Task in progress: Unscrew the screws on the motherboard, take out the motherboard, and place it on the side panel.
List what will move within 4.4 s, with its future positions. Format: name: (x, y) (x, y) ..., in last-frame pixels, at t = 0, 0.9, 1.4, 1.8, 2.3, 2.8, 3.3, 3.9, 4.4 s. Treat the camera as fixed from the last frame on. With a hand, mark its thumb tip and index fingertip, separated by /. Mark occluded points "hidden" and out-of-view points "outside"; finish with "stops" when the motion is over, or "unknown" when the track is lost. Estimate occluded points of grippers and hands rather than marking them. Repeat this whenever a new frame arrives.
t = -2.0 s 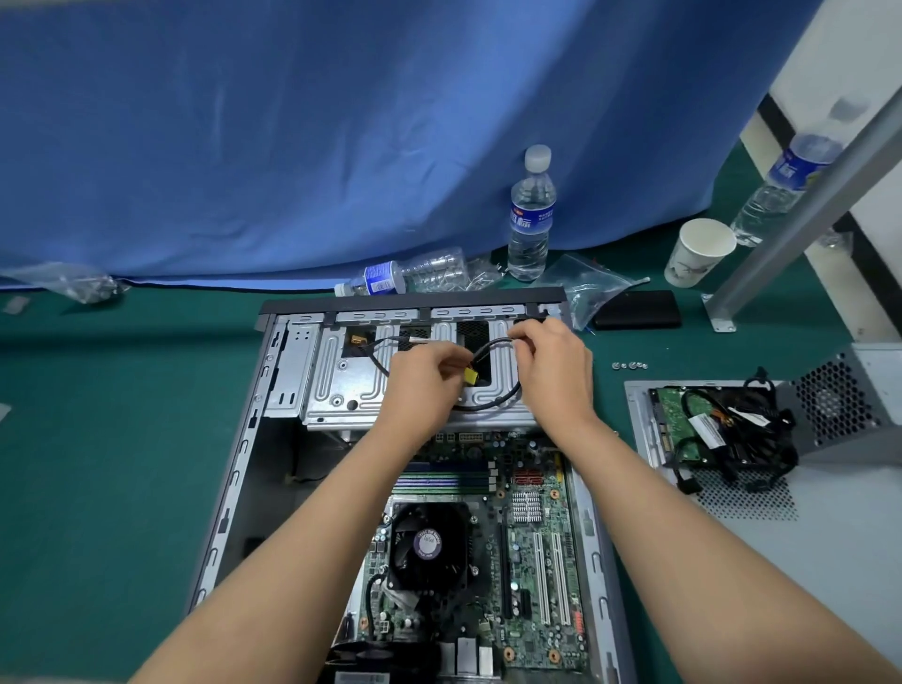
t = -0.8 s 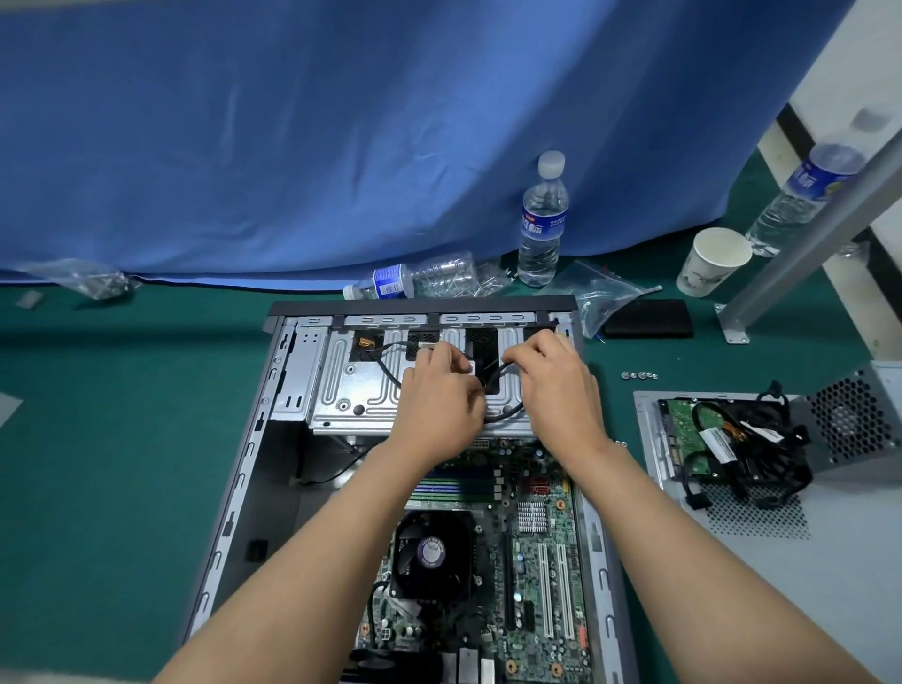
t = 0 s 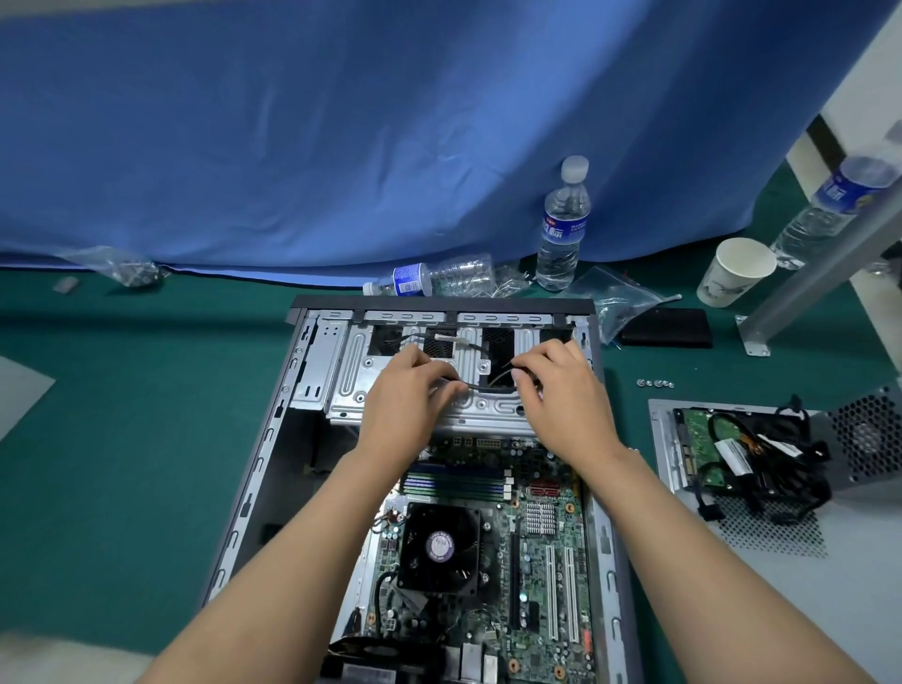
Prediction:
black looped front-panel cable: (493, 391) (493, 411) stops
left hand: (461, 378)/(458, 374) (410, 416)/(417, 415) (428, 543)/(389, 485) (422, 534)/(387, 492) (417, 527)/(386, 485) (395, 475)/(386, 462) (380, 464)/(386, 462) (391, 458)/(400, 456) (388, 460)/(399, 455)
right hand: (516, 365)/(513, 359) (523, 406)/(523, 381) (441, 598)/(452, 476) (447, 600)/(448, 482) (445, 590)/(447, 478) (438, 509)/(456, 465) (488, 472)/(494, 453) (517, 466)/(516, 467) (517, 465)/(517, 465)

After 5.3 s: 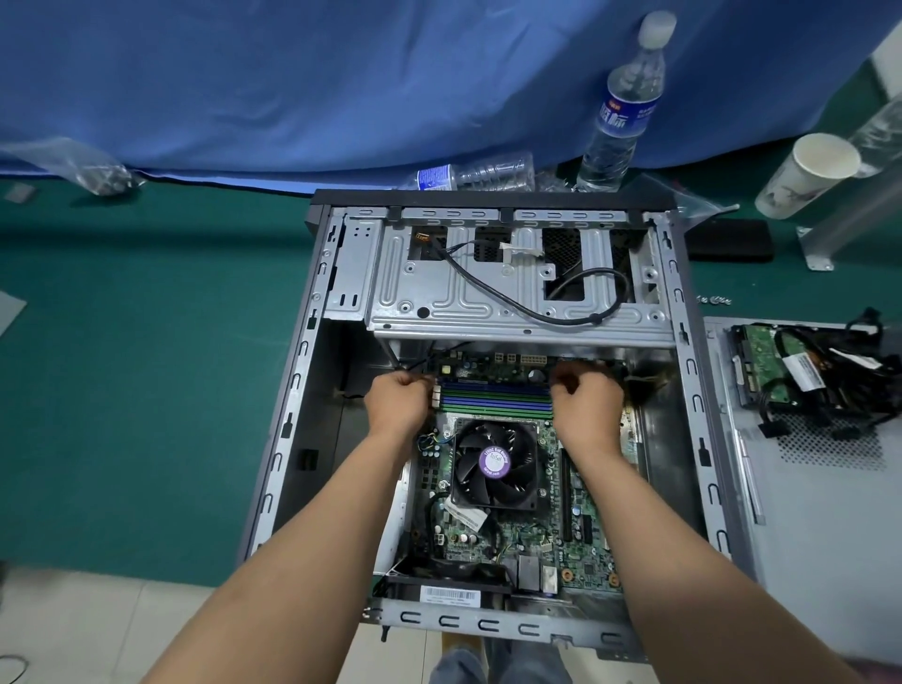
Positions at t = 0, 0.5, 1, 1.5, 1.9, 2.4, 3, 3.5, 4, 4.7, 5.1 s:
green RAM stick: (495, 389) (494, 385) (490, 378) (582, 403) (812, 398) (825, 468) (799, 447) (818, 450) (834, 445) (820, 440) (820, 440)
left hand: (422, 380)/(435, 378) (441, 382)/(447, 373) (435, 370)/(439, 368) (500, 398)/(509, 387) (666, 442)/(633, 395) (732, 436)/(689, 342) (713, 435)/(683, 342) (711, 435)/(685, 342) (718, 434)/(682, 342) (523, 433)/(520, 419) (448, 436)/(422, 406)
right hand: (562, 379)/(557, 378) (554, 381)/(541, 380) (539, 378)/(544, 372) (675, 402)/(673, 394) outside outside (887, 462)/(880, 450) (808, 490)/(820, 439) (829, 463)/(811, 435) (573, 412)/(564, 403) (498, 520)/(528, 403)

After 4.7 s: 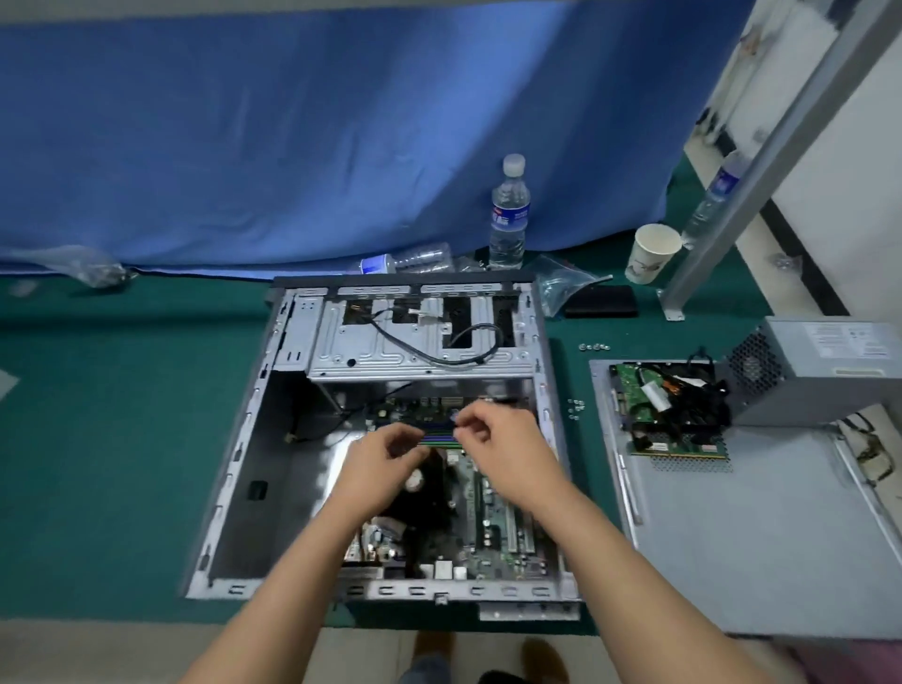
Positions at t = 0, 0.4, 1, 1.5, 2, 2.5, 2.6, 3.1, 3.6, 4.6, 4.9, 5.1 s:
motherboard with CPU fan: (451, 491) (451, 491) (443, 491) (445, 487) (442, 472) (443, 469) stops
black fan cable with white label: (389, 525) (389, 525) (389, 525) (389, 525) (389, 525) (389, 525) (389, 525) (388, 525) (416, 550) (410, 537) stops
left hand: (428, 449)/(427, 439) (376, 462)/(360, 443) (387, 421)/(364, 415) (398, 452)/(365, 453) (396, 437)/(376, 443) (389, 470)/(357, 478) (385, 492)/(368, 504) (385, 520)/(385, 520) (400, 542)/(423, 537) (396, 468)/(367, 484) (391, 452)/(361, 468) (391, 448)/(357, 466)
right hand: (454, 424)/(451, 419) (413, 526)/(439, 430) (422, 527)/(434, 427) (431, 522)/(428, 430) (431, 500)/(431, 413) (449, 496)/(464, 454) (455, 508)/(462, 503) (438, 529)/(434, 531) (443, 557)/(429, 545) (433, 536)/(450, 537) (429, 495)/(449, 439) (437, 492)/(448, 431)

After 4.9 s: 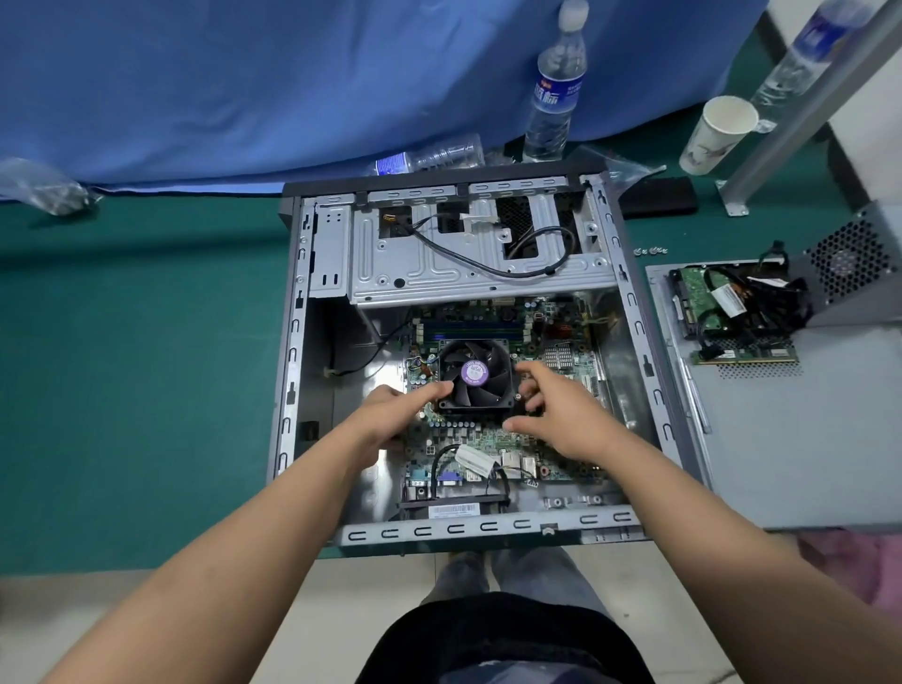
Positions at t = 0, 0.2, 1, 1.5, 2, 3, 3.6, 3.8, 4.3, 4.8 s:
motherboard with CPU fan: (506, 391) (507, 390) (504, 387) (502, 382) (507, 375) (494, 380) (490, 398) (485, 409) (535, 468) (718, 477)
black fan cable with white label: (475, 460) (475, 460) (470, 471) (493, 480) (504, 468) stops
left hand: (453, 381)/(412, 399) (452, 377)/(409, 398) (448, 373)/(415, 395) (447, 360)/(406, 387) (445, 342)/(410, 366) (425, 341)/(390, 357) (402, 347)/(371, 377) (396, 361)/(380, 390) (443, 451)/(411, 476) (717, 501)/(570, 452)
right hand: (499, 423)/(510, 363) (507, 419)/(508, 354) (486, 476)/(479, 470) (522, 461)/(529, 481) (498, 437)/(520, 372) (478, 401)/(497, 322) (464, 417)/(495, 319) (461, 430)/(490, 318) (528, 509)/(533, 361) (746, 532)/(732, 373)

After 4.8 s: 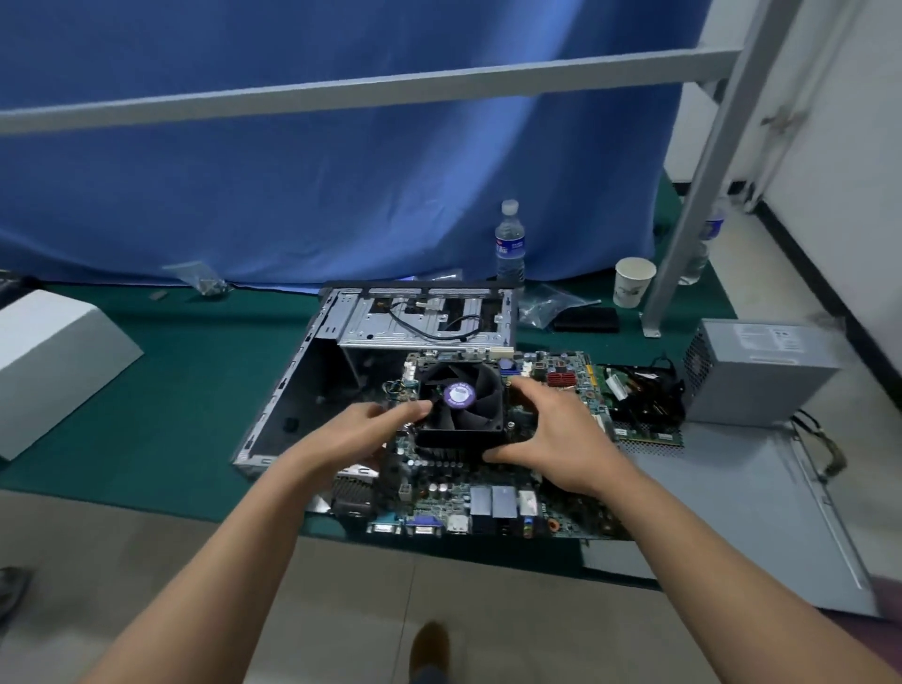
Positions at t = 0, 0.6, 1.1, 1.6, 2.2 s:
motherboard with CPU fan: (496, 443) (747, 511) (746, 536) (723, 526) (721, 526)
left hand: (430, 400)/(412, 418) (681, 456)/(612, 463) (685, 500)/(641, 518) (672, 506)/(618, 504) (672, 499)/(617, 499)
right hand: (476, 451)/(499, 372) (736, 528)/(741, 443) (738, 557)/(739, 478) (719, 557)/(725, 478) (719, 556)/(722, 476)

